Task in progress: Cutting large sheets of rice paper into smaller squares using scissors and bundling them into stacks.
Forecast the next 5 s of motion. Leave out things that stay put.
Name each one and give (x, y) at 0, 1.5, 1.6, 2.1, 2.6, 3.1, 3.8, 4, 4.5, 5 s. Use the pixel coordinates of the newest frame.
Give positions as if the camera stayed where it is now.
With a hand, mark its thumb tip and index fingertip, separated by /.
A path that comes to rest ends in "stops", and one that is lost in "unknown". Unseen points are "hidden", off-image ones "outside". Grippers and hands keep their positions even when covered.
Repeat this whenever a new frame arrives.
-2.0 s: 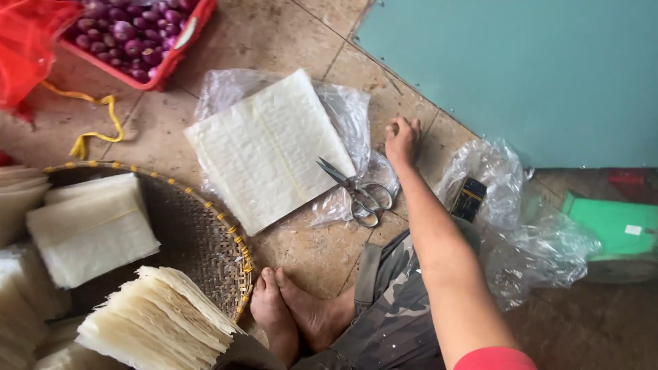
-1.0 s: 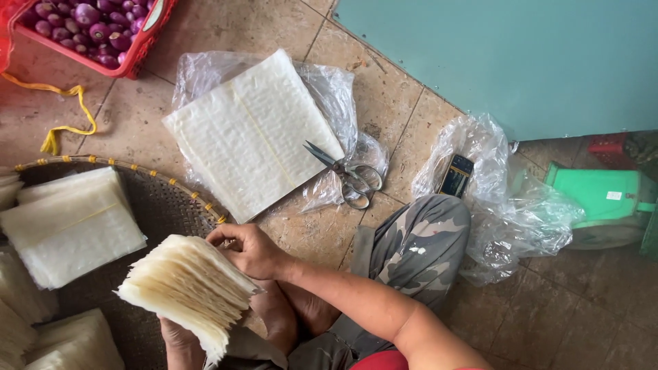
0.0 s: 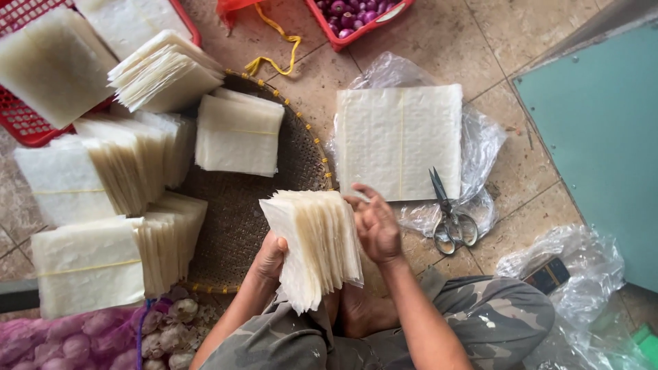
stack of small rice paper squares: (314, 245) (304, 212) (308, 215) (295, 229) (257, 236) (248, 236) (145, 175) (16, 22) outside outside
yellow rubber band: hidden (319, 210) (325, 214) hidden hidden hidden hidden outside outside outside
left hand: (284, 246)/(300, 215) (306, 221)/(280, 210) (312, 230)/(283, 213) (305, 239)/(275, 223) (258, 238)/(240, 238) (249, 238)/(231, 241) (118, 197)/(107, 169) outside outside outside
right hand: (378, 198)/(358, 183) (316, 296)/(317, 254) (320, 281)/(321, 243) (327, 243)/(347, 198) (257, 246)/(272, 193) (255, 248)/(263, 193) (316, 217)/(314, 201) (323, 237)/(321, 217) (333, 249)/(331, 235) (339, 247)/(341, 231)

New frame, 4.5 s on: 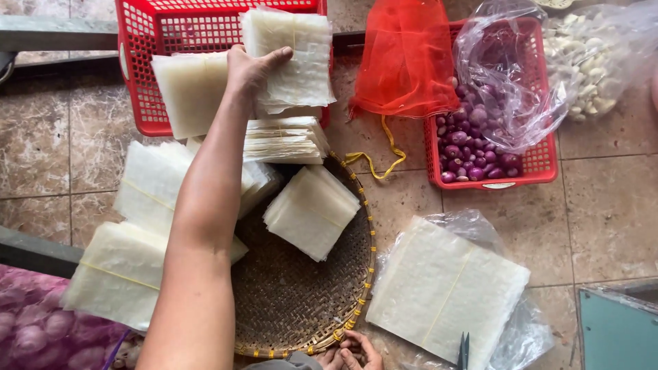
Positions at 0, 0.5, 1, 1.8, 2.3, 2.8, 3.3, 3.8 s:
stack of small rice paper squares: (290, 57) (288, 64) (305, 90) stops
metal scissors: (464, 357) (464, 357) (453, 360) outside outside stops
stack of large rice paper sheets: (447, 294) (447, 294) (447, 294) (437, 293) (449, 302) (455, 316) outside outside
left hand: (288, 52)/(270, 51) (286, 47)/(249, 40) (379, 313)/(388, 285) (405, 265)/(390, 233) (418, 273)/(418, 259) (418, 293)/(419, 278) outside/(441, 355) (409, 350)/(427, 337)
right hand: (342, 352)/(345, 333) (349, 354)/(356, 336) (448, 363)/(463, 357) outside (483, 369)/outside (520, 309)/(525, 307) outside outside

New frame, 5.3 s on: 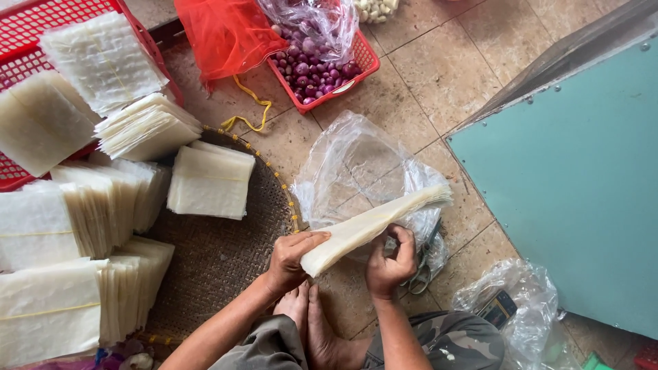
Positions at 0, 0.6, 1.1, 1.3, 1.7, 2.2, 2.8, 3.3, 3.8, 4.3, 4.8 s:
stack of large rice paper sheets: (375, 224) (359, 216) (369, 202) (359, 188) (385, 180) (417, 188) (376, 207) (375, 200) (356, 202) (350, 203) (349, 204)
yellow rubber band: hidden hidden (459, 185) hidden hidden hidden (454, 269) (459, 244) stops
left hand: (330, 256)/(330, 238) (321, 251)/(319, 231) (312, 250)/(316, 232) (304, 242)/(304, 227) (314, 237)/(316, 220) (353, 216)/(353, 213) (334, 196)/(325, 189) (323, 196)/(301, 177) (329, 234)/(312, 208) (333, 235)/(326, 219) (343, 248)/(337, 228)
right hand: (387, 229)/(388, 230) (415, 237)/(422, 215) (525, 208)/(518, 168) (482, 206)/(479, 188) (385, 267)/(381, 260) (382, 311)/(378, 305) (475, 255)/(479, 248) (433, 241)/(442, 233) (384, 234)/(406, 216) (378, 239)/(402, 219) (379, 240)/(405, 220)

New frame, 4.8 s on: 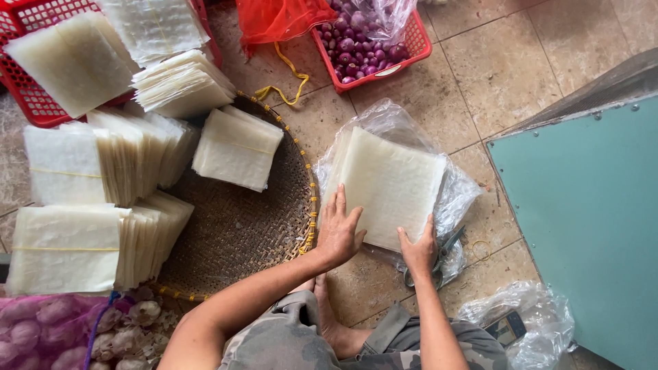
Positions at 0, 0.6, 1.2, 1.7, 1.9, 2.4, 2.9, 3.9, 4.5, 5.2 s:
metal scissors: (438, 257) (438, 257) (438, 257) (438, 257) (438, 257) (438, 257) (438, 257) (457, 285) (346, 274) (346, 274)
stack of large rice paper sheets: (387, 190) (382, 190) (385, 197) (384, 202) (447, 211) stops
thin batch of rice paper sheets: hidden hidden (394, 196) (391, 195) (411, 208) (390, 200) (381, 200) (362, 175) (349, 190) (352, 186)
left hand: (362, 232)/(360, 211) (358, 213)/(347, 196) (362, 220)/(353, 200) (354, 203)/(344, 182) (371, 223)/(380, 203) (345, 210)/(341, 187) (355, 205)/(344, 197) (321, 191)/(315, 185) (317, 197)/(310, 192) (315, 201)/(309, 195)
right hand: (398, 230)/(429, 214) (405, 232)/(438, 218) (431, 235)/(443, 229) (425, 234)/(438, 226) (427, 230)/(439, 224) (423, 236)/(437, 228) (418, 237)/(429, 227) (444, 286)/(438, 299) (352, 285)/(331, 285) (347, 285)/(330, 288)

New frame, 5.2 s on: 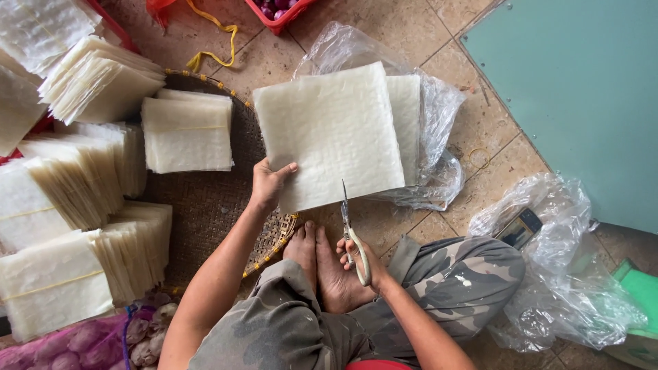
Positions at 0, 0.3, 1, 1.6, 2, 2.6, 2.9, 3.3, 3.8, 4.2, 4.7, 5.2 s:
metal scissors: (347, 228) (349, 226) (347, 228) (346, 226) (347, 230) (346, 229) (347, 224) (346, 220) (347, 218) (346, 210) (348, 210) (355, 193)
thin batch of rice paper sheets: (329, 138) (331, 140) (328, 141) (328, 142) (329, 144) (333, 146) (340, 154) (338, 161) (332, 164) (329, 173) stops
left hand: (295, 165)/(288, 162) (297, 168)/(289, 165) (295, 169)/(288, 167) (296, 171)/(288, 169) (296, 173)/(288, 171) (299, 174)/(291, 171) (303, 180)/(295, 176) (304, 182)/(296, 178) (306, 185)/(297, 180) (308, 192)/(299, 187) (309, 172)/(299, 166) (314, 174)/(306, 169)
right hand: (351, 239)/(339, 246) (350, 237)/(340, 242) (348, 240)/(341, 244) (346, 240)/(339, 242) (342, 239)/(341, 252) (342, 240)/(340, 255) (341, 233)/(340, 251) (346, 225)/(337, 244) (343, 223)/(340, 244) (347, 215)/(338, 241) (348, 215)/(338, 241) (360, 180)/(334, 208)

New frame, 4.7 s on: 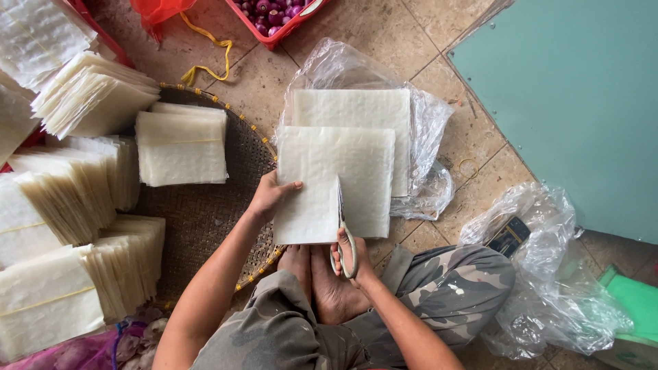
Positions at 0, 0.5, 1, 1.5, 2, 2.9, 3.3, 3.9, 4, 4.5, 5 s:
metal scissors: (342, 221) (349, 205) (348, 201) (348, 182) (351, 161) (359, 166) (381, 165) (386, 228) (379, 235) (338, 230) (340, 229)
thin batch of rice paper sheets: (321, 185) (320, 187) (317, 184) (314, 184) (315, 182) (318, 188) (322, 169) (303, 157) (301, 159) (321, 174) (326, 175)
left hand: (303, 184)/(294, 178) (308, 186)/(300, 181) (308, 183)/(301, 178) (308, 182)/(301, 178) (308, 181)/(301, 177) (310, 187)/(304, 179) (295, 212)/(296, 202) (274, 180)/(265, 176) (270, 182)/(264, 178) (289, 189)/(281, 184) (295, 191)/(287, 186)
right hand: (342, 226)/(333, 252) (353, 192)/(328, 219) (346, 202)/(337, 227) (347, 179)/(336, 196) (358, 149)/(336, 158) (330, 190)/(337, 168) (350, 174)/(359, 168) (375, 231)/(366, 239) (376, 253)/(364, 250) (337, 251)/(332, 247) (334, 240)/(335, 255)

